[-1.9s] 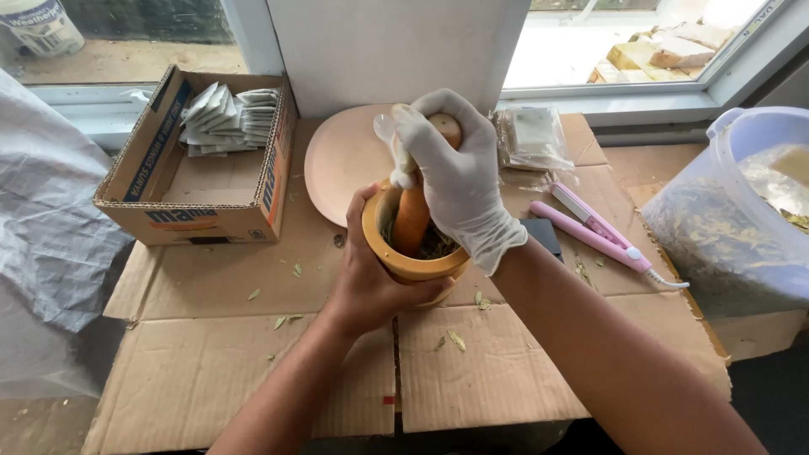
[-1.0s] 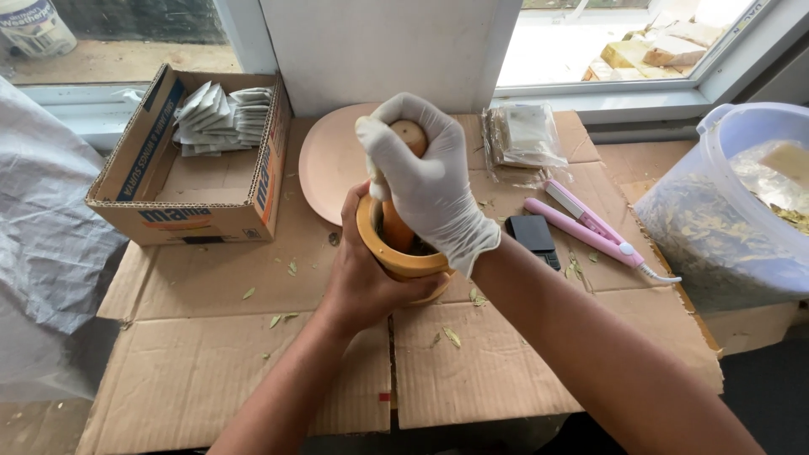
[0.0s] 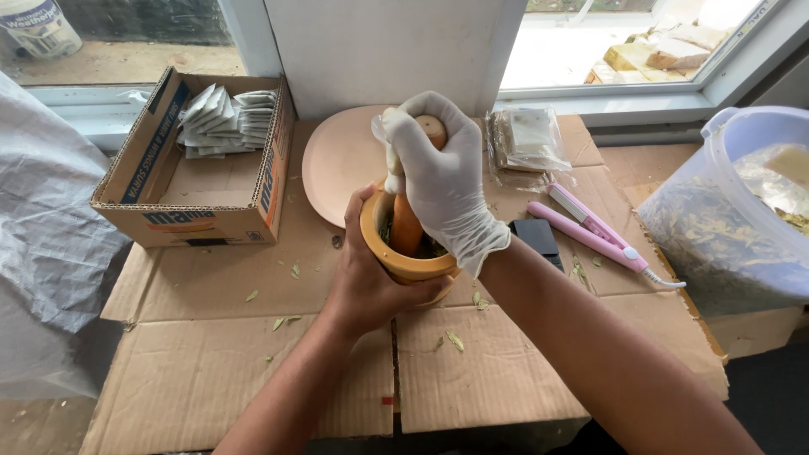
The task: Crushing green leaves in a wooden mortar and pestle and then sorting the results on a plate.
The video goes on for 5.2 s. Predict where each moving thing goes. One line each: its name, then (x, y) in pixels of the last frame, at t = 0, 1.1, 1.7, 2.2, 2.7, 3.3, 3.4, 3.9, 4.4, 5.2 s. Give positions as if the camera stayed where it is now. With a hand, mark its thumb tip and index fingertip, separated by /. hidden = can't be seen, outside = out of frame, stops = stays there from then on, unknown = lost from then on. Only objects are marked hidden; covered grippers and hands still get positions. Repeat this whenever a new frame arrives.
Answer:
wooden pestle: (415, 192) (445, 186) (439, 197) (430, 198) (436, 193) (452, 194) (449, 193) (455, 173) (423, 191) (414, 188)
left hand: (445, 283)/(373, 187) (444, 283)/(368, 188) (445, 282)/(365, 188) (440, 281)/(361, 189) (444, 280)/(364, 186) (449, 286)/(363, 182) (450, 284)/(365, 181) (449, 282)/(364, 179) stops
right hand: (388, 112)/(399, 142) (419, 117)/(430, 145) (424, 136)/(428, 161) (426, 131)/(431, 157) (435, 125)/(442, 149) (435, 121)/(432, 137) (432, 124)/(426, 138) (455, 100)/(451, 118) (408, 121)/(402, 139) (403, 113)/(400, 130)

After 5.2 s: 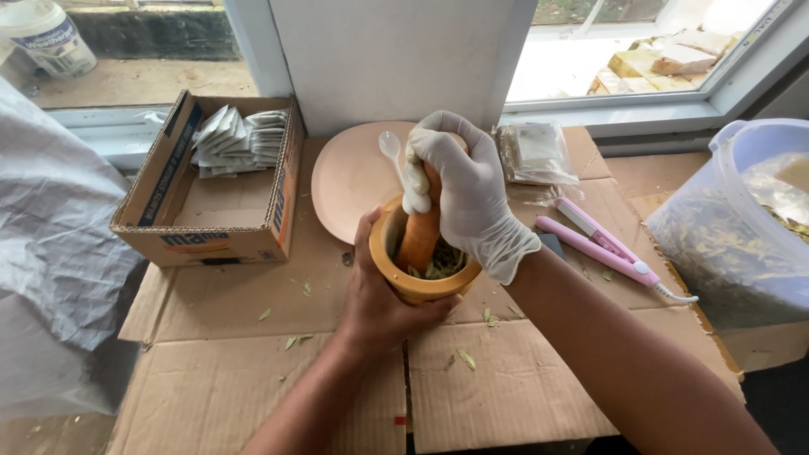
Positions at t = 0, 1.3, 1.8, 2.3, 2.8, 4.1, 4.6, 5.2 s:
wooden pestle: (425, 212) (410, 226) (432, 237) (419, 224) (402, 221) (424, 234) (438, 239) (418, 227)
right hand: (413, 141)/(410, 157) (386, 165)/(381, 175) (392, 201)/(392, 210) (369, 171)/(367, 181) (360, 164)/(358, 171) (402, 170)/(396, 179) (403, 187)/(400, 202) (384, 160)/(381, 172)

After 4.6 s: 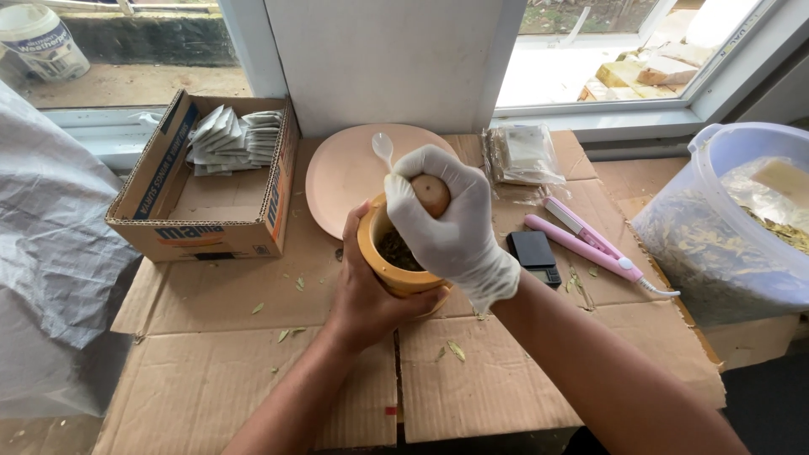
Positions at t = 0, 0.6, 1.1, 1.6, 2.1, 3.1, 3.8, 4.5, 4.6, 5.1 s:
wooden pestle: (427, 225) (409, 215) (423, 227) (424, 210) (422, 212) (417, 212) (422, 219) (427, 218) (438, 216) (423, 206)
right hand: (393, 175)/(390, 189) (376, 150)/(373, 162) (380, 188)/(380, 201) (426, 133)/(425, 145) (393, 152)/(386, 159) (393, 157)/(388, 165) (379, 171)/(374, 177) (404, 158)/(399, 168) (414, 153)/(409, 163) (392, 142)/(391, 153)

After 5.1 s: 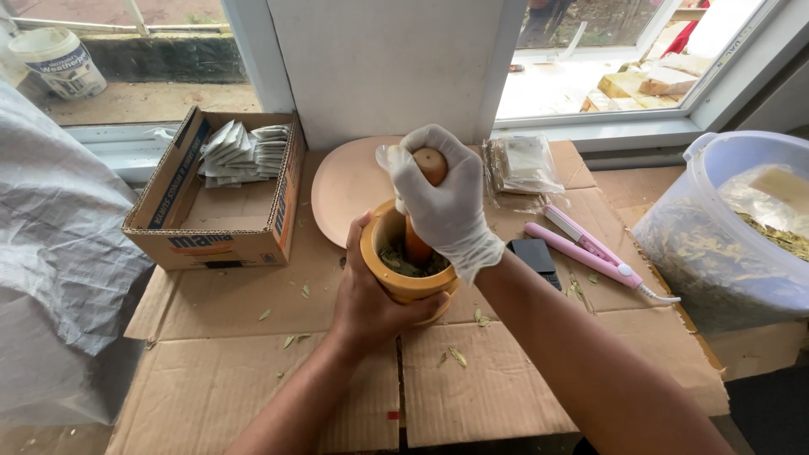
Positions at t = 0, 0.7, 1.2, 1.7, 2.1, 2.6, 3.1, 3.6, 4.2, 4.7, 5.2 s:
wooden pestle: (422, 212) (438, 228) (428, 232) (428, 229) (423, 229) (404, 226) (401, 227) (427, 233) (409, 212) (409, 213) (416, 223)
right hand: (392, 153)/(392, 162) (417, 170)/(415, 180) (410, 172)/(406, 181) (422, 165)/(419, 175) (388, 173)/(386, 181) (363, 179)/(363, 186) (365, 177)/(367, 187) (387, 196)/(399, 214) (393, 135)/(395, 150) (407, 133)/(403, 141) (382, 160)/(380, 171)

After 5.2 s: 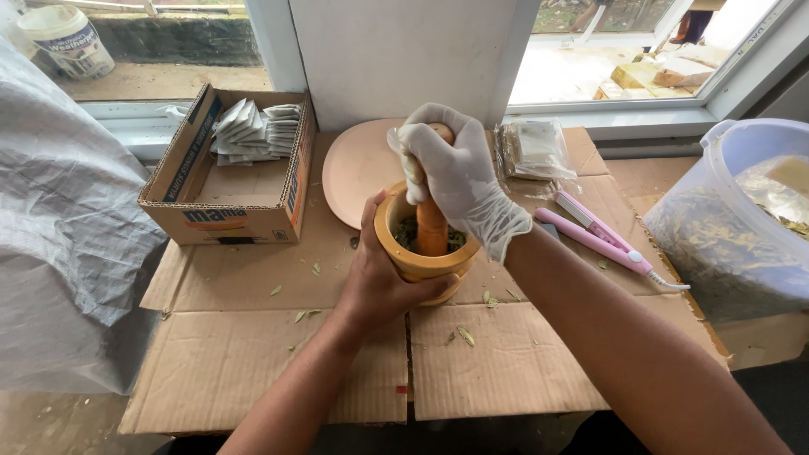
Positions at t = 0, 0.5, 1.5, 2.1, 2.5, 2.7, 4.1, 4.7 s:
wooden pestle: (432, 200) (418, 195) (425, 188) (393, 198) (423, 199) (462, 202) (405, 197) (438, 190)
right hand: (401, 135)/(398, 147) (397, 135)/(390, 142) (411, 113)/(409, 120) (349, 167)/(346, 166) (405, 135)/(398, 143) (446, 146)/(439, 157) (362, 167)/(360, 166) (427, 121)/(420, 139)

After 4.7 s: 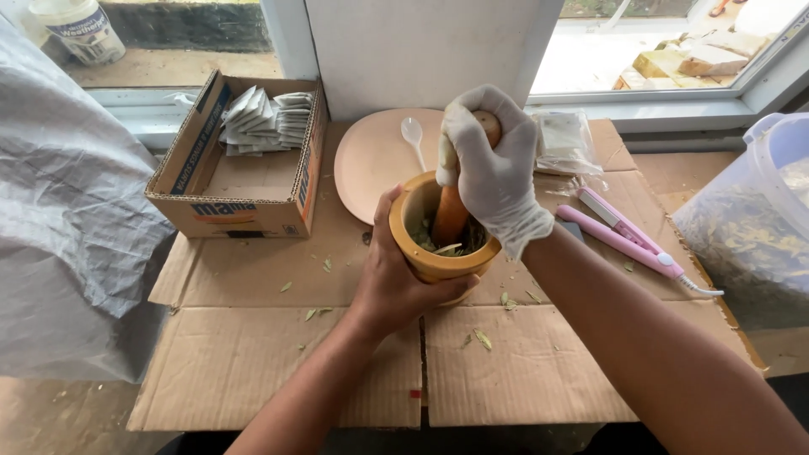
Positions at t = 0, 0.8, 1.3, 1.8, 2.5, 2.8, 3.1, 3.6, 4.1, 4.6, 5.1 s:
wooden pestle: (460, 187) (450, 180) (453, 186) (458, 195) (428, 200) (453, 194) (456, 205) (423, 194) (445, 185) (445, 204) (433, 185)
right hand: (451, 112)/(442, 131) (467, 88)/(466, 110) (425, 116)/(422, 131) (457, 117)/(441, 137) (387, 138)/(383, 155) (449, 116)/(439, 130) (432, 149)/(428, 167) (384, 142)/(381, 154) (417, 124)/(411, 129) (408, 161)/(401, 167) (411, 109)/(406, 121)

